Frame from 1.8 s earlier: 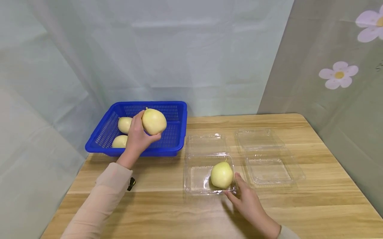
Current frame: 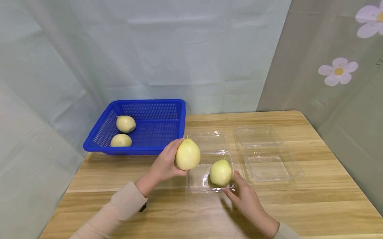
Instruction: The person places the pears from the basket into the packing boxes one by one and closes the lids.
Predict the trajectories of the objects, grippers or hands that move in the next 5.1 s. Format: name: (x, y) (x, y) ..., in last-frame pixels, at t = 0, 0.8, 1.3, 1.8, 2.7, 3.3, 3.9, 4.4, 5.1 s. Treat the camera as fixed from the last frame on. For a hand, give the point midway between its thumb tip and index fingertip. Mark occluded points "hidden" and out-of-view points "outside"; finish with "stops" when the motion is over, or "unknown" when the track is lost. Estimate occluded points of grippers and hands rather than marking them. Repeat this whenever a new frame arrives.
pale yellow pear: (187, 155) (196, 167) (200, 171) (200, 171) (200, 173) (200, 175) (200, 177) stops
left hand: (179, 155) (188, 167) (193, 170) (193, 170) (193, 176) (194, 178) (194, 179) (194, 165) (180, 156)

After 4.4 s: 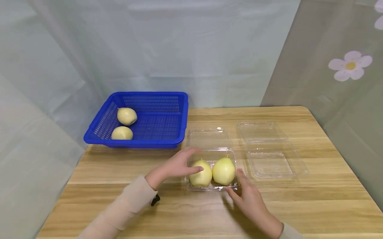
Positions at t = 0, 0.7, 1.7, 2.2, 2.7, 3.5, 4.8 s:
left hand: (196, 161) (182, 151) (180, 146) (181, 145) (183, 144) (183, 144) (178, 148)
right hand: (226, 179) (229, 158) (228, 142) (227, 142) (229, 141) (236, 135) (240, 142)

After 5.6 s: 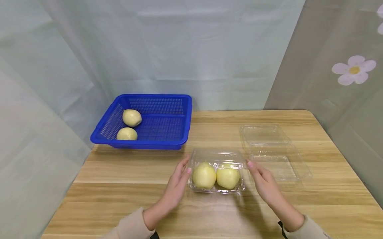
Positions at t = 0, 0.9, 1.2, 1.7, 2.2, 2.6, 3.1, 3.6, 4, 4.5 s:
left hand: (183, 162) (185, 176) (186, 178) (185, 182) (189, 188) (190, 188) (189, 190) (189, 190) (189, 190) (185, 190)
right hand: (242, 161) (237, 178) (237, 179) (236, 185) (233, 190) (232, 190) (233, 192) (232, 192) (233, 192) (229, 192)

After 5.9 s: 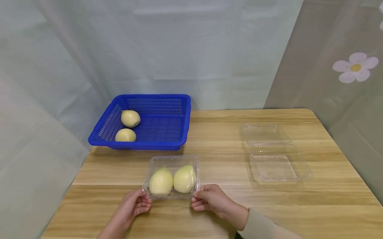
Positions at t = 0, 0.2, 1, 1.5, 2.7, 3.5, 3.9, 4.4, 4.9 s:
pale yellow pear: (161, 182) (156, 183) (147, 186) stops
pale yellow pear: (185, 179) (181, 180) (171, 183) (165, 183) stops
clear plastic clamshell box: (173, 177) (168, 179) (158, 182) stops
left hand: (140, 196) (135, 197) (123, 203) (111, 194) (158, 151) (173, 139) (174, 137) (178, 139) (178, 142)
right hand: (185, 198) (180, 199) (170, 203) (184, 201) (254, 169) (299, 164) (303, 167) (301, 168) (300, 168)

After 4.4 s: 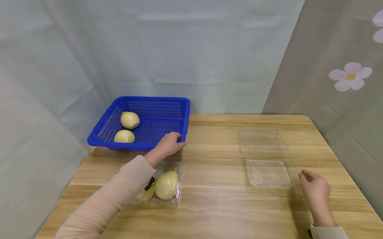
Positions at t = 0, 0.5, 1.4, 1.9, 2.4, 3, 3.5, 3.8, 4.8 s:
clear plastic clamshell box: (268, 159) (267, 158) (254, 154) (246, 153) (238, 155) (231, 155) stops
left hand: (177, 141) (176, 144) (177, 144) (179, 144) (179, 143) (179, 144) (179, 144) (178, 143) (143, 120)
right hand: (297, 173) (296, 173) (280, 167) (272, 166) (263, 169) (256, 169) stops

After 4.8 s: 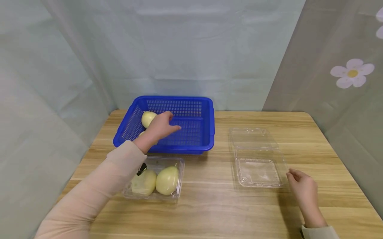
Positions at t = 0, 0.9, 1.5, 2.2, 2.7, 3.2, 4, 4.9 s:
left hand: (169, 121) (145, 130) (145, 137) (144, 139) (143, 141) (143, 142) (143, 142) (142, 137)

